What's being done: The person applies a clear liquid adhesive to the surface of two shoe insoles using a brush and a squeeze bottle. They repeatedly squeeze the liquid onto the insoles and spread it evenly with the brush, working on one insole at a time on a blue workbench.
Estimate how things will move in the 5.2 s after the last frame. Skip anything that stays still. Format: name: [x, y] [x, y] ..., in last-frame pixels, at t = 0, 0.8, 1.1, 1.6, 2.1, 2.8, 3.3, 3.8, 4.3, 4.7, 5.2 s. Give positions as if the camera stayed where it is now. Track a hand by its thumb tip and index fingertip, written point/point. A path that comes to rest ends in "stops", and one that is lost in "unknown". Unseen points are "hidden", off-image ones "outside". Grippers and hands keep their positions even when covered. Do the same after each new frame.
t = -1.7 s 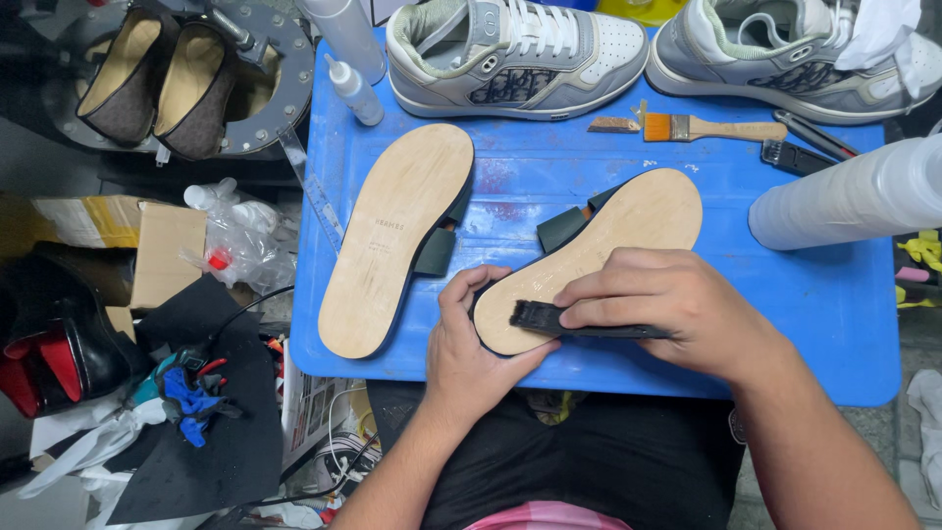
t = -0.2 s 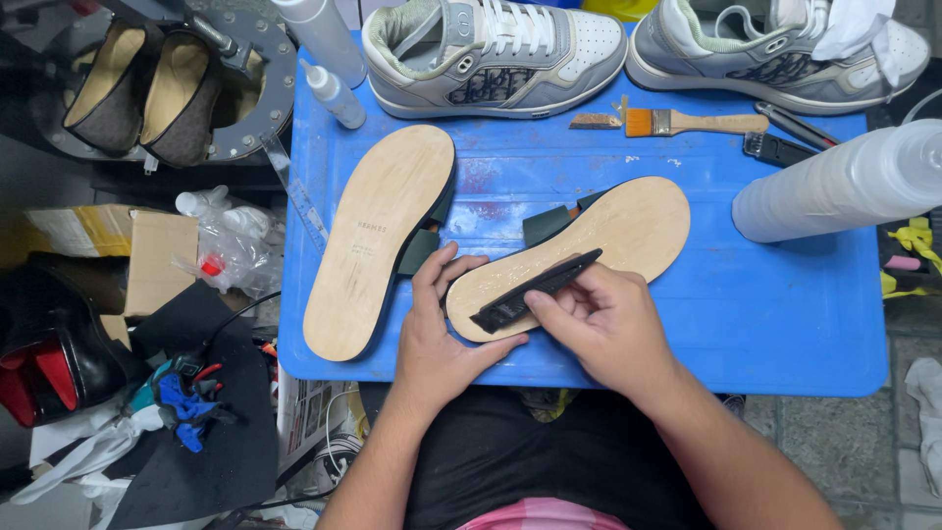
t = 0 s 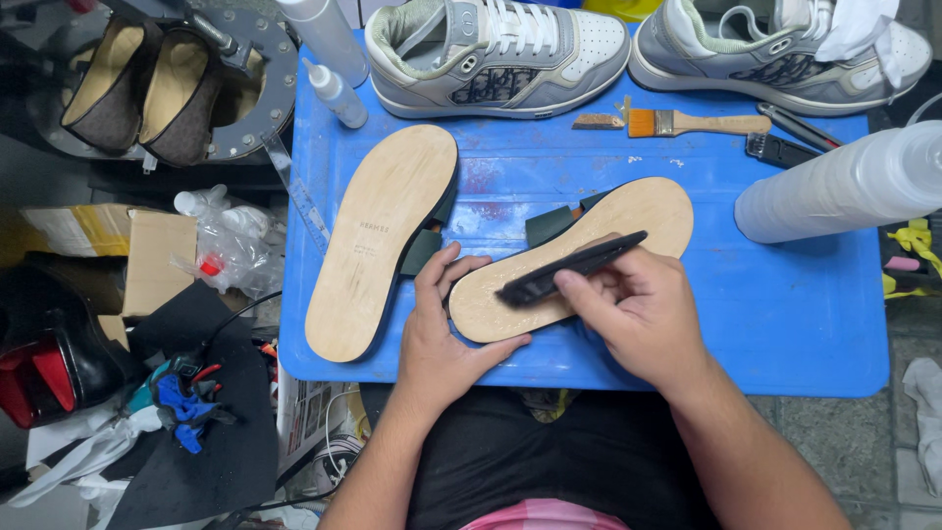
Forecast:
dark green slide sandal with tan sole: [577, 250] [572, 262] [582, 262] [603, 267] [652, 268] [685, 268] [636, 295] [613, 292] [578, 315] [439, 439] [189, 379]
black brush: [571, 266] [606, 289] [632, 291] [646, 317] [813, 289] [834, 308] [827, 304] [823, 299] [810, 292] [797, 301] [715, 250]
left hand: [529, 341]/[451, 244] [529, 341]/[453, 247] [530, 340]/[454, 245] [529, 341]/[457, 246] [599, 354]/[598, 211] [595, 337]/[556, 160] [582, 350]/[553, 218] [578, 346]/[530, 219] [567, 363]/[494, 242] [490, 493]/[354, 330] [264, 376]/[141, 360]
right hand: [563, 281]/[566, 274] [611, 294]/[611, 285] [632, 293]/[634, 284] [654, 316]/[669, 297] [844, 292]/[832, 281] [863, 310]/[843, 305] [855, 305]/[836, 300] [854, 302]/[834, 297] [839, 300]/[822, 293] [822, 316]/[810, 307] [747, 261]/[732, 256]

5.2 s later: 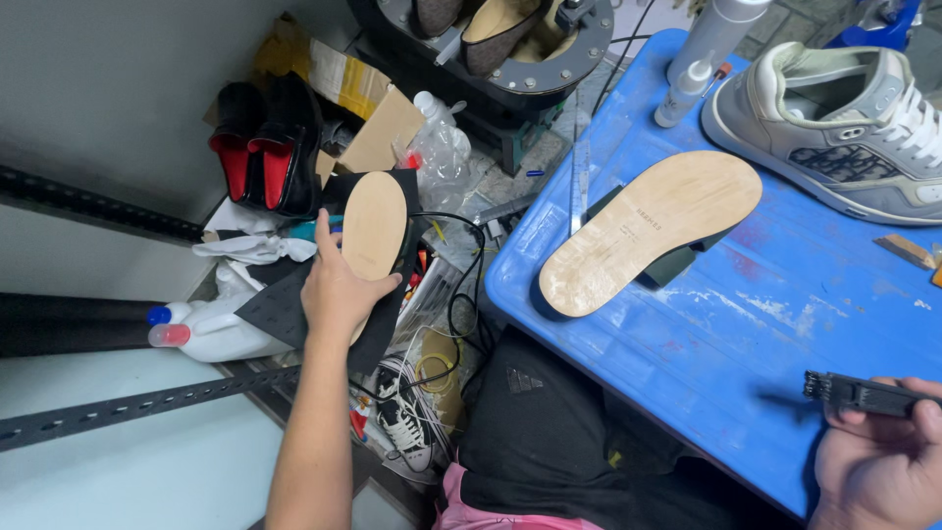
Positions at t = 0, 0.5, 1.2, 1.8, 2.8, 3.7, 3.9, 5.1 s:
dark green slide sandal with tan sole: [371, 247] [364, 247] [360, 267] stops
black brush: [880, 397] [869, 372] [859, 369] [845, 383] [857, 445] [878, 455] [935, 496] [881, 429]
blue and black rag: [380, 285] [380, 285] [277, 269] [472, 437] [891, 455] [848, 476] [852, 495] [298, 372]
left hand: [395, 279]/[315, 211] [398, 273]/[323, 231] [270, 272]/[245, 266] [444, 422]/[431, 399] [770, 389]/[792, 361] [806, 427]/[785, 418] [813, 453]/[792, 438] [319, 334]/[310, 334]
right hand: [915, 426]/[899, 413] [909, 398]/[890, 382] [890, 388]/[871, 376] [871, 392]/[856, 383] [857, 445]/[867, 448] [857, 451]/[874, 460] [896, 486]/[904, 479] [925, 447]/[894, 458]

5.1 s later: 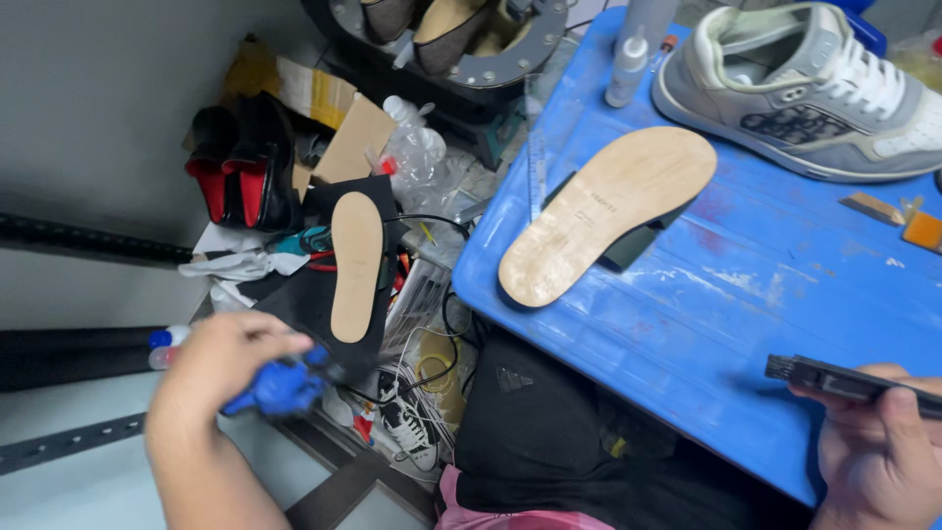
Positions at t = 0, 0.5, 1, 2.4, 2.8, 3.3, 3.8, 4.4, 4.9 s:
dark green slide sandal with tan sole: [356, 266] [356, 266] [334, 259] [358, 281] stops
dark green slide sandal with tan sole: [605, 212] [605, 212] [605, 212] [605, 212] [580, 216] [780, 298] [794, 323] [755, 334] [799, 321]
black brush: [857, 386] [829, 352] [810, 347] [813, 375] [765, 398] [775, 394] [835, 421] [862, 391] [896, 385]
blue and black rag: [280, 384] [215, 270] [230, 281] stops
left hand: [302, 347]/[295, 347] [220, 277]/[210, 275] [373, 274]/[288, 242] [472, 297]/[412, 211] [556, 291]/[471, 202] [736, 426]/[726, 318] [781, 458]/[777, 339] outside outside
right hand: [899, 399]/[870, 413] [874, 366]/[831, 374] [833, 348]/[820, 363] [832, 360]/[831, 349] [776, 347]/[728, 337] [827, 340]/[791, 286] [876, 366]/[842, 309] [834, 375]/[816, 315] [861, 357]/[852, 294]

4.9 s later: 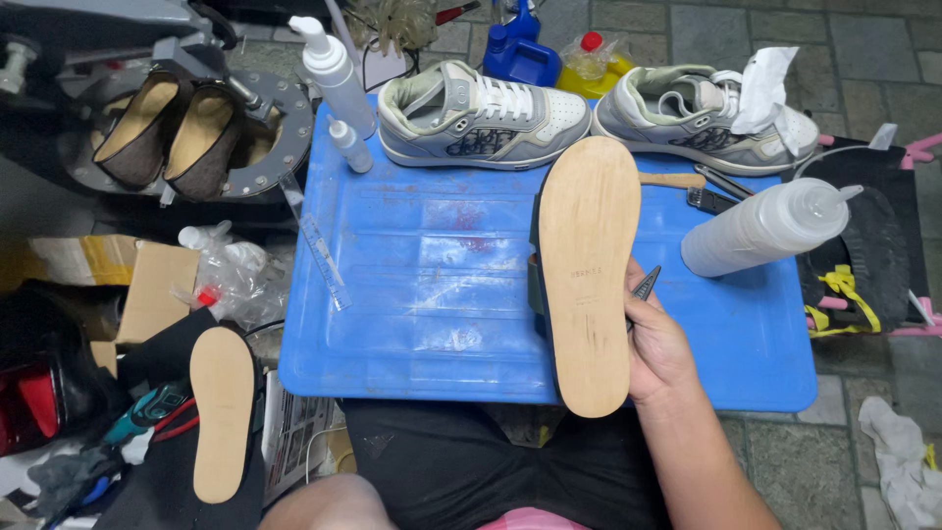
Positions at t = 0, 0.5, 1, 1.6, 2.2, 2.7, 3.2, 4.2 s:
dark green slide sandal with tan sole: [587, 274] [552, 282] [530, 280] [532, 288] [537, 286] [541, 298] stops
black brush: [642, 294] [621, 299] [738, 374] [693, 293] [726, 204] [716, 167] [712, 174] [732, 200]
large white squeeze bottle: [762, 228] [762, 228] [762, 228] [745, 238] [756, 147] [684, 134] [676, 140] [695, 164]
left hand: [490, 481]/[504, 409] [500, 217]/[547, 220] [487, 215]/[533, 220] [497, 221]/[535, 234] [497, 213]/[522, 206] [500, 224]/[522, 224] stops
right hand: [610, 285]/[595, 242] [608, 279]/[585, 250] [802, 343]/[759, 345] [788, 237]/[720, 216] [771, 162]/[750, 131] [650, 153]/[697, 102] [636, 165]/[687, 122] [659, 184]/[710, 141]

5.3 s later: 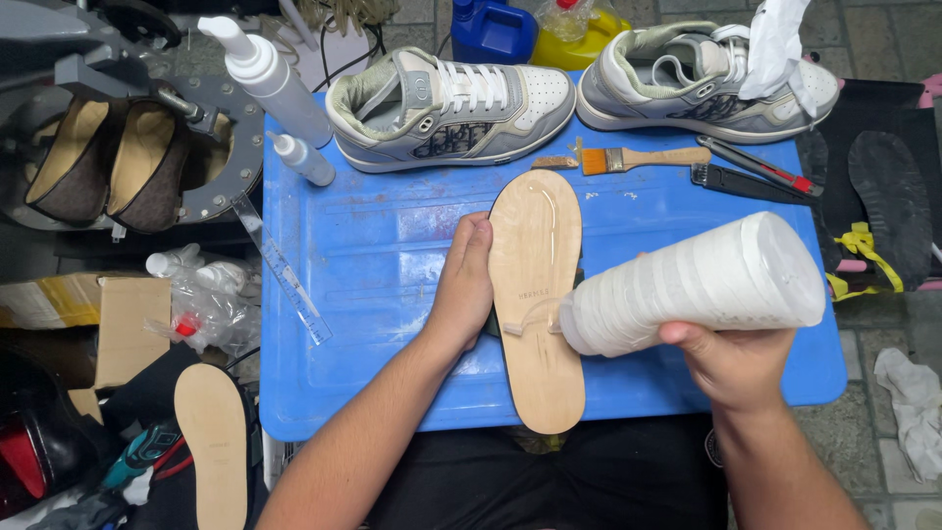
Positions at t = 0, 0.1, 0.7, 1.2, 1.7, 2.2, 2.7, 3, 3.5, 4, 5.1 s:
black brush: hidden hidden [674, 357] [714, 311] [681, 277] [614, 184] [609, 168] [602, 158] [637, 156] [639, 171] [637, 198]
large white squeeze bottle: [692, 289] [693, 304] [686, 291] [764, 219] [777, 210] stops
left hand: [482, 223]/[509, 223] [482, 222]/[509, 222] [486, 221]/[512, 225] [492, 222]/[515, 231] [492, 224]/[511, 235] [494, 226]/[503, 231] [492, 227]/[505, 232] [490, 228]/[503, 231] [481, 226]/[496, 232] [477, 231]/[491, 240] [464, 230]/[467, 245]
right hand: [666, 328]/[700, 254] [673, 347]/[701, 263] [756, 278]/[686, 258] [780, 231]/[706, 214] [755, 257]/[669, 236] [587, 191]/[599, 175] [592, 176]/[595, 165] [587, 167]/[592, 160] [613, 153]/[622, 149] [618, 172]/[626, 158] [612, 192]/[624, 182]

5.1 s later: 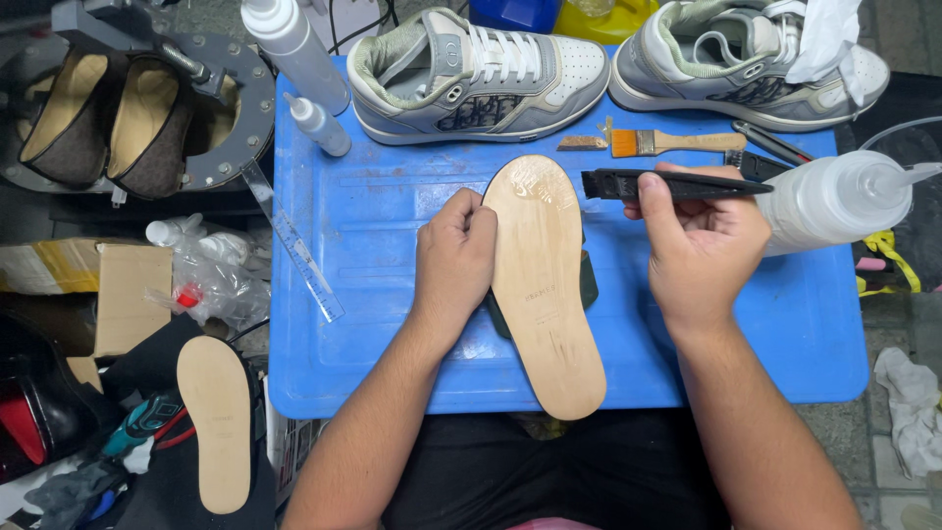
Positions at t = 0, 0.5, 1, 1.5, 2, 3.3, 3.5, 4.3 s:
black brush: [674, 185] [672, 194] [641, 222] [653, 225] [655, 255] [639, 276] [669, 284] [637, 315]
right hand: [648, 178]/[661, 168] [647, 188]/[658, 180] [620, 222]/[631, 209] [630, 221]/[641, 210] [633, 252]/[645, 241] [620, 277]/[628, 261] [643, 276]/[655, 263] [618, 315]/[626, 299]

